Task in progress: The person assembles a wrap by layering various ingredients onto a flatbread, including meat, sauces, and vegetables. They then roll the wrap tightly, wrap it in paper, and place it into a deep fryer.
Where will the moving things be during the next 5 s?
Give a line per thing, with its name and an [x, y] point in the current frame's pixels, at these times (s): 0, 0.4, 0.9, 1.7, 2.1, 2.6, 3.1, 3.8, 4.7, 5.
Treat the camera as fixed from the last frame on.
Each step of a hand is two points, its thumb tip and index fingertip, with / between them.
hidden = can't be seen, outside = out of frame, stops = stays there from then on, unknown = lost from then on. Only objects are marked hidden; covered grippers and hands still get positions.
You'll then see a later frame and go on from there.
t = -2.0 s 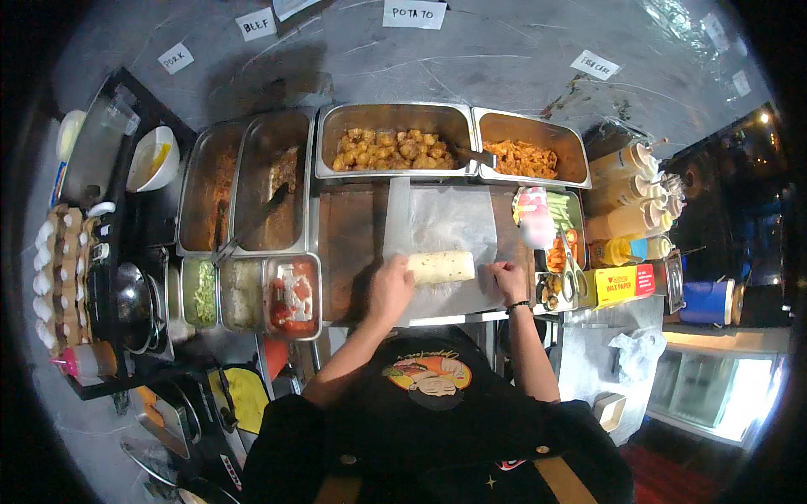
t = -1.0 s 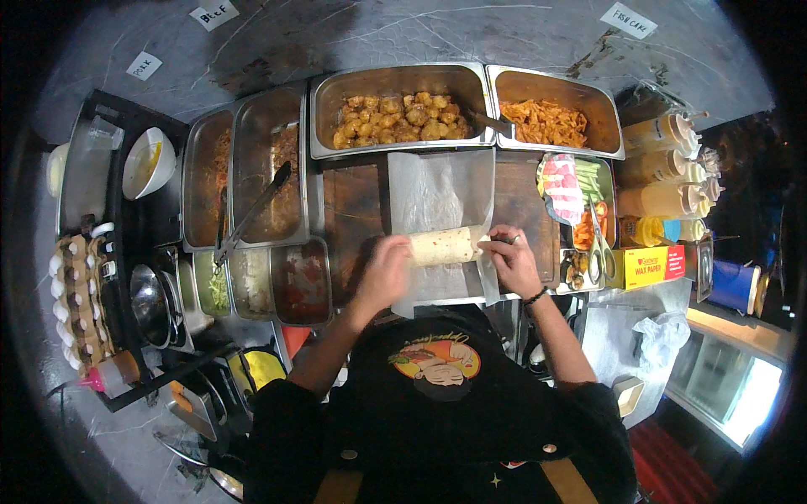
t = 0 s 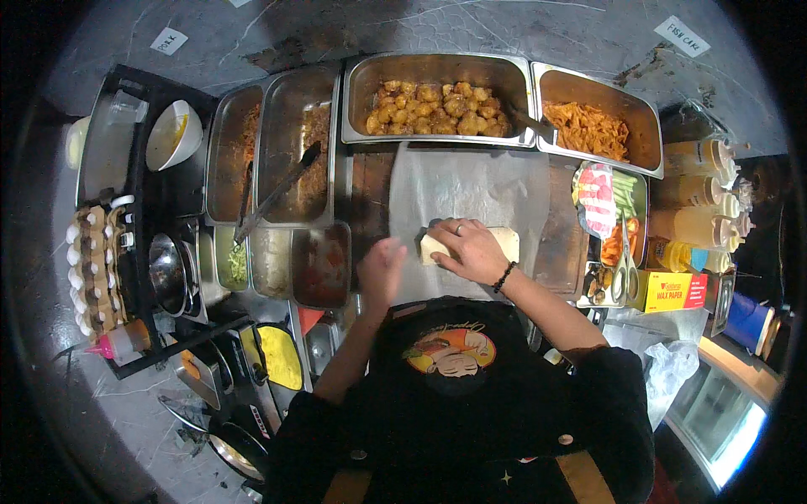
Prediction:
sheet of wax paper: [468, 219] [487, 222] [487, 226] [484, 224] [480, 225] [476, 222] [468, 222] [468, 220] [469, 221] [470, 214]
left hand: [406, 253]/[393, 237] [438, 259]/[436, 237] [445, 273]/[452, 250] [443, 269]/[453, 238] [420, 264]/[442, 249] [421, 264]/[446, 249] [423, 267]/[449, 250] [413, 280]/[420, 272] [411, 294]/[419, 280] [425, 268]/[431, 260]
right hand: [439, 255]/[434, 231] [441, 244]/[440, 234] [440, 224]/[446, 226] [437, 188]/[445, 204] [467, 191]/[473, 198] [531, 246]/[537, 250] [512, 256]/[512, 247] [521, 278]/[505, 269] [511, 285]/[505, 276] [511, 271]/[506, 265]

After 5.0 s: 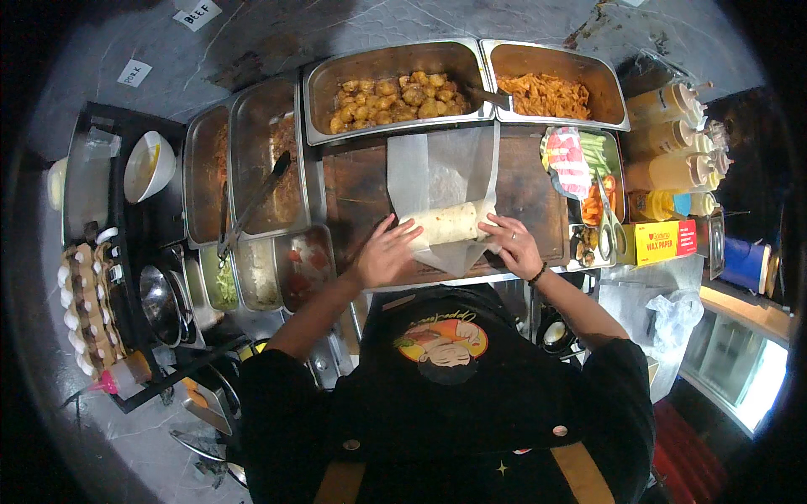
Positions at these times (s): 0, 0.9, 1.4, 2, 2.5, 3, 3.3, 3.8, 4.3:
rolled flatbread wrap: [445, 224] [443, 216] [444, 214] [444, 212] [445, 208] [444, 205] [446, 208] [442, 204] [440, 201]
sheet of wax paper: [443, 197] [449, 181] [444, 180] [441, 178] stops
left hand: [408, 257]/[412, 248] [397, 206]/[394, 207] [433, 234]/[421, 202] [432, 233]/[424, 198] [433, 231]/[428, 189] [436, 227]/[430, 189] [432, 227]/[430, 194] [432, 230]/[425, 194] [415, 219]/[425, 190]
right hand: [494, 246]/[487, 241] [490, 201]/[500, 207] [486, 201]/[482, 189] [454, 227]/[469, 194] [457, 230]/[467, 188] [456, 225]/[464, 180] [460, 225]/[468, 190] [459, 222]/[464, 187] [452, 218]/[460, 186]

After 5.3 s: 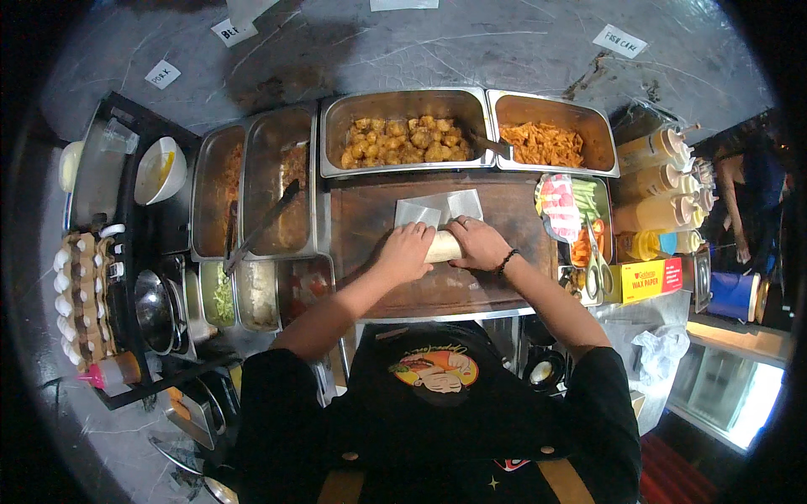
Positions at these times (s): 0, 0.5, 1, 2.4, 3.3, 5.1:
sheet of wax paper: [440, 222] [440, 223] [435, 226] [436, 235] [437, 252] [440, 250]
left hand: [429, 266]/[430, 232] [434, 272]/[434, 233] [425, 264]/[422, 237] [432, 269]/[426, 237] [433, 279]/[427, 245] [452, 270]/[453, 231]
right hand: [454, 261]/[452, 228] [450, 261]/[446, 233] [447, 262]/[443, 229] [447, 269]/[451, 235] [443, 278]/[449, 243] [484, 250]/[483, 248]

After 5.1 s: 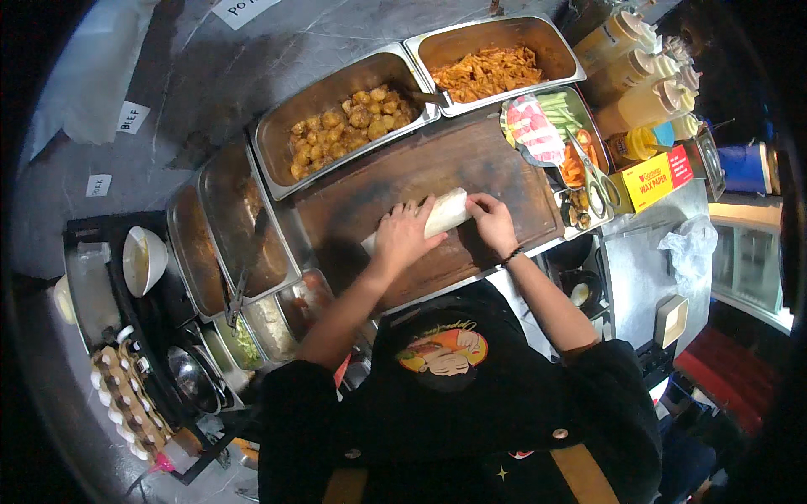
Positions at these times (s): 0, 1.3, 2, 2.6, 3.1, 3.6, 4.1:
rolled flatbread wrap: [426, 220] [409, 410] outside outside [508, 498] [525, 469] [509, 481]
sheet of wax paper: [426, 220] [409, 410] outside outside [508, 498] [525, 469] [509, 481]
steel pan with wooden handle: hidden outside outside outside [530, 415] [555, 349] [502, 406]
left hand: [445, 237]/[431, 197] [415, 433]/[390, 405] outside outside outside/[508, 493] [507, 475]/[524, 462] [494, 487]/[506, 474]
right hand: [471, 203]/[470, 201] [419, 421]/[404, 402] outside outside [545, 428]/[548, 422] [566, 367]/[567, 364] [543, 407]/[540, 400]

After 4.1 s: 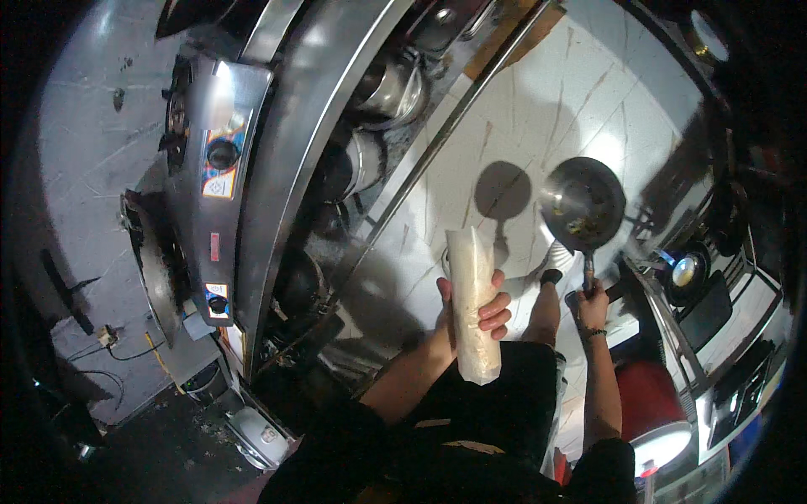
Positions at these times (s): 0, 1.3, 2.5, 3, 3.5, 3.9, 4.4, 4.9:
rolled flatbread wrap: [473, 306] [373, 366] [378, 368] [373, 358] [378, 358] [375, 355] [369, 333] [495, 324]
sheet of wax paper: [473, 306] [373, 366] [378, 368] [373, 358] [378, 358] [375, 355] [369, 333] [495, 324]
steel pan with wooden handle: [583, 203] [334, 179] hidden [330, 136] [346, 145] [346, 137] [328, 124] [328, 124]
left hand: [431, 282]/[490, 285] [348, 357]/[378, 346] [354, 360]/[384, 351] [354, 355]/[384, 350] [359, 349]/[389, 343] [358, 346]/[388, 342] [345, 323]/[379, 319] [473, 311]/[508, 312]
right hand: [577, 292]/[584, 281] [323, 160]/[320, 148] [331, 183]/[338, 179] [354, 169]/[359, 159] [370, 173]/[378, 163] [371, 182]/[386, 165] [591, 222]/[593, 224] [666, 248]/[655, 242]

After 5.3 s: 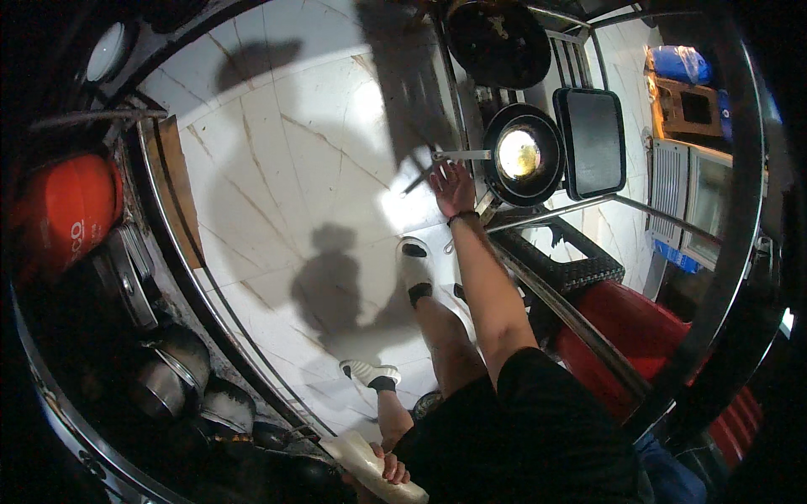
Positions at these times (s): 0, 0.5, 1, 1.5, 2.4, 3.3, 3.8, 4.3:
rolled flatbread wrap: [373, 470] [384, 477] [372, 503] outside [375, 498] [374, 494] [373, 495] [405, 472]
sheet of wax paper: [373, 470] [384, 477] [372, 503] outside [375, 498] [374, 494] [373, 495] [405, 472]
small black frying pan: [521, 155] [520, 151] [297, 306] [318, 469] hidden [246, 463] [238, 448] hidden
left hand: [348, 475]/[374, 452] [355, 485]/[383, 467] outside/[373, 497] outside/[374, 497] [364, 502]/[373, 494] [364, 500]/[375, 492] [360, 499]/[377, 491] [372, 485]/[408, 473]
right hand: [463, 160]/[452, 159] [465, 210]/[475, 206] [393, 319]/[401, 319] [356, 425]/[359, 421] [310, 442]/[302, 430] [289, 421]/[283, 413] [342, 326]/[342, 316] [491, 181]/[479, 192]

